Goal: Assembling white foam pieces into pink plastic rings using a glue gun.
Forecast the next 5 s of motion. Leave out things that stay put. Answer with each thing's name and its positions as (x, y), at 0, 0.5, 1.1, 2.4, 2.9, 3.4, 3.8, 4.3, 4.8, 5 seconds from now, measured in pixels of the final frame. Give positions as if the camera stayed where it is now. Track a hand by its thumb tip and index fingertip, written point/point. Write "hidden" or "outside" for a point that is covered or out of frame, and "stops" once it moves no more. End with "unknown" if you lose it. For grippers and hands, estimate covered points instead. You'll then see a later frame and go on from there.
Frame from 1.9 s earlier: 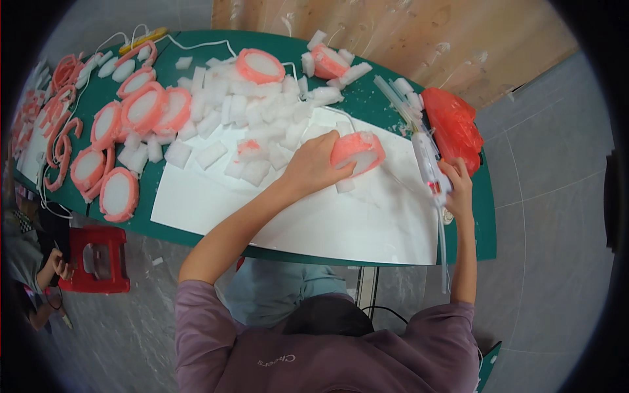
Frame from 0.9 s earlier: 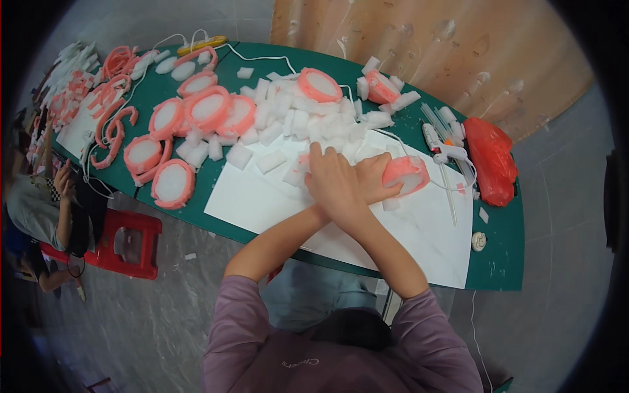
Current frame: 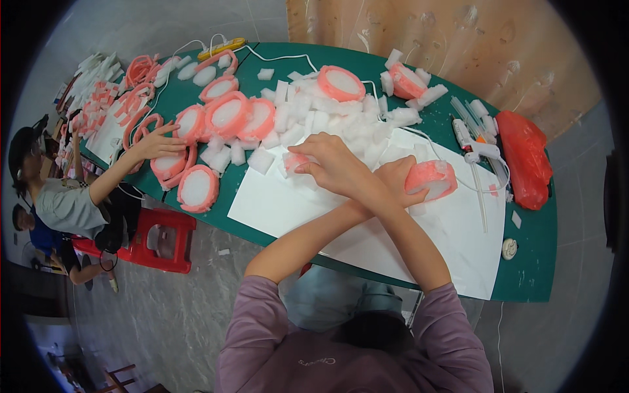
white foam piece with pink tab: (294, 162) (293, 181) (293, 216) (304, 220) (302, 223) (302, 224) (300, 222) stops
right hand: (301, 166)/(292, 150) (302, 175)/(298, 170) (298, 211)/(302, 208) (309, 218)/(309, 219) (309, 218)/(309, 219) (309, 222)/(310, 219) (308, 220)/(308, 214) (303, 218)/(308, 212) stops

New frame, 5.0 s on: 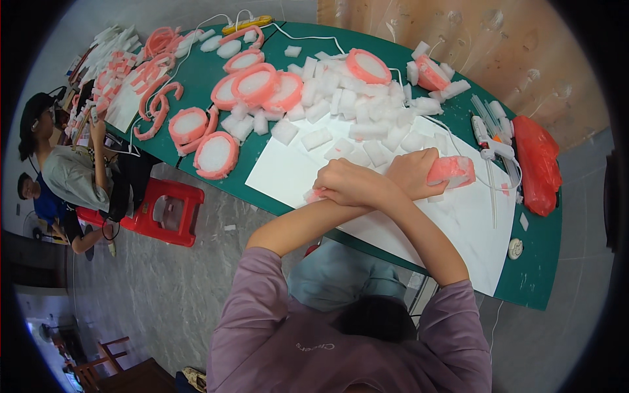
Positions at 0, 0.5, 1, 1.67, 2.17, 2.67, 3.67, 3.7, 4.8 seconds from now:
pink ring with white foam disc: (450, 172) (446, 171) (441, 168) (437, 169) (441, 170) (444, 170) (447, 170) (447, 171) (436, 175)
white foam piece with pink tab: (314, 196) (318, 192) (506, 148) (485, 154) (477, 138) (471, 130) (507, 153) (508, 154) (464, 168)
left hand: (443, 185)/(429, 167) (439, 186)/(428, 164) (434, 177)/(425, 159) (432, 180)/(421, 159) (437, 186)/(438, 145) (434, 189)/(438, 148) (441, 189)/(438, 160) (441, 189)/(438, 160) (438, 186)/(436, 165)
right hand: (321, 195)/(326, 191) (345, 200)/(344, 189) (513, 154)/(514, 150) (490, 158)/(489, 154) (482, 142)/(484, 138) (474, 139)/(476, 136) (519, 161)/(516, 151) (517, 161)/(514, 150) (459, 184)/(473, 165)

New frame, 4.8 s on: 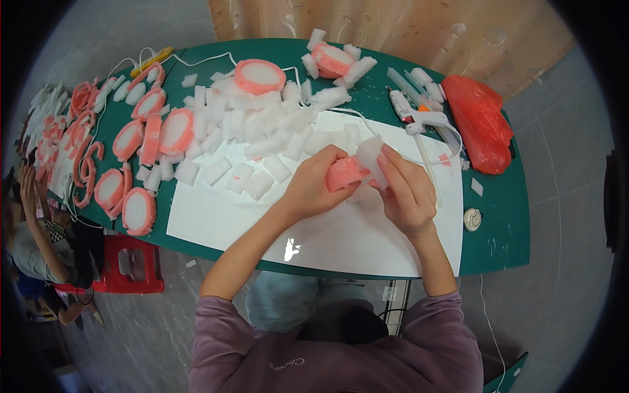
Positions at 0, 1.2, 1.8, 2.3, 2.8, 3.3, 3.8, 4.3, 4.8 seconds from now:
pink ring with white foam disc: (349, 174) (370, 157) (362, 164) (365, 162) (365, 167) (351, 183) stops
white foam piece with pink tab: (372, 161) (388, 153) (383, 159) (381, 160) (385, 164) (374, 179) (376, 172) (374, 175) (377, 178)
left hand: (355, 185)/(346, 162) (376, 180)/(365, 157) (366, 179)/(358, 135) (362, 175)/(380, 142) (365, 179)/(381, 148) (359, 187)/(375, 157) (359, 190)/(365, 156) (354, 190)/(366, 163) (354, 189)/(368, 167)
right hand: (374, 179)/(381, 156) (394, 169)/(391, 147) (393, 179)/(381, 151) (393, 177)/(377, 147) (395, 184)/(385, 152) (386, 196)/(379, 162) (386, 200)/(376, 165) (383, 199)/(374, 167) (379, 199)/(374, 156)

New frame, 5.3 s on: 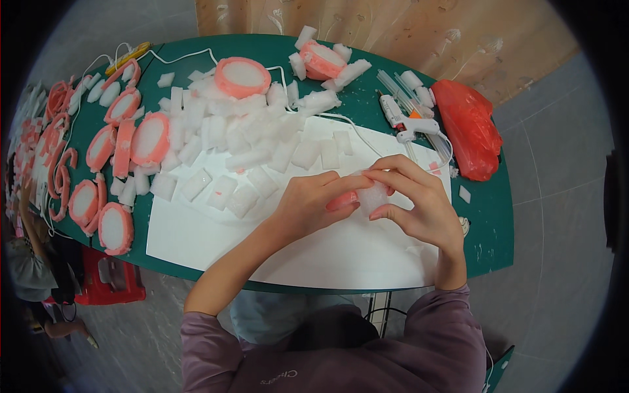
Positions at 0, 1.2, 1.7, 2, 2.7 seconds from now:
pink ring with white foam disc: (346, 199) (373, 171) hidden hidden (347, 190)
white foam piece with pink tab: (372, 197) (392, 172) hidden hidden (374, 188)
left hand: (353, 202)/(367, 184) (369, 197)/(354, 169) (380, 177)/(382, 164) (371, 173)/(368, 162) (347, 205)/(329, 187)
right hand: (370, 223)/(367, 176) (403, 186)/(402, 160) (381, 190)/(377, 158) (362, 182)/(357, 150) (371, 213)/(372, 168)

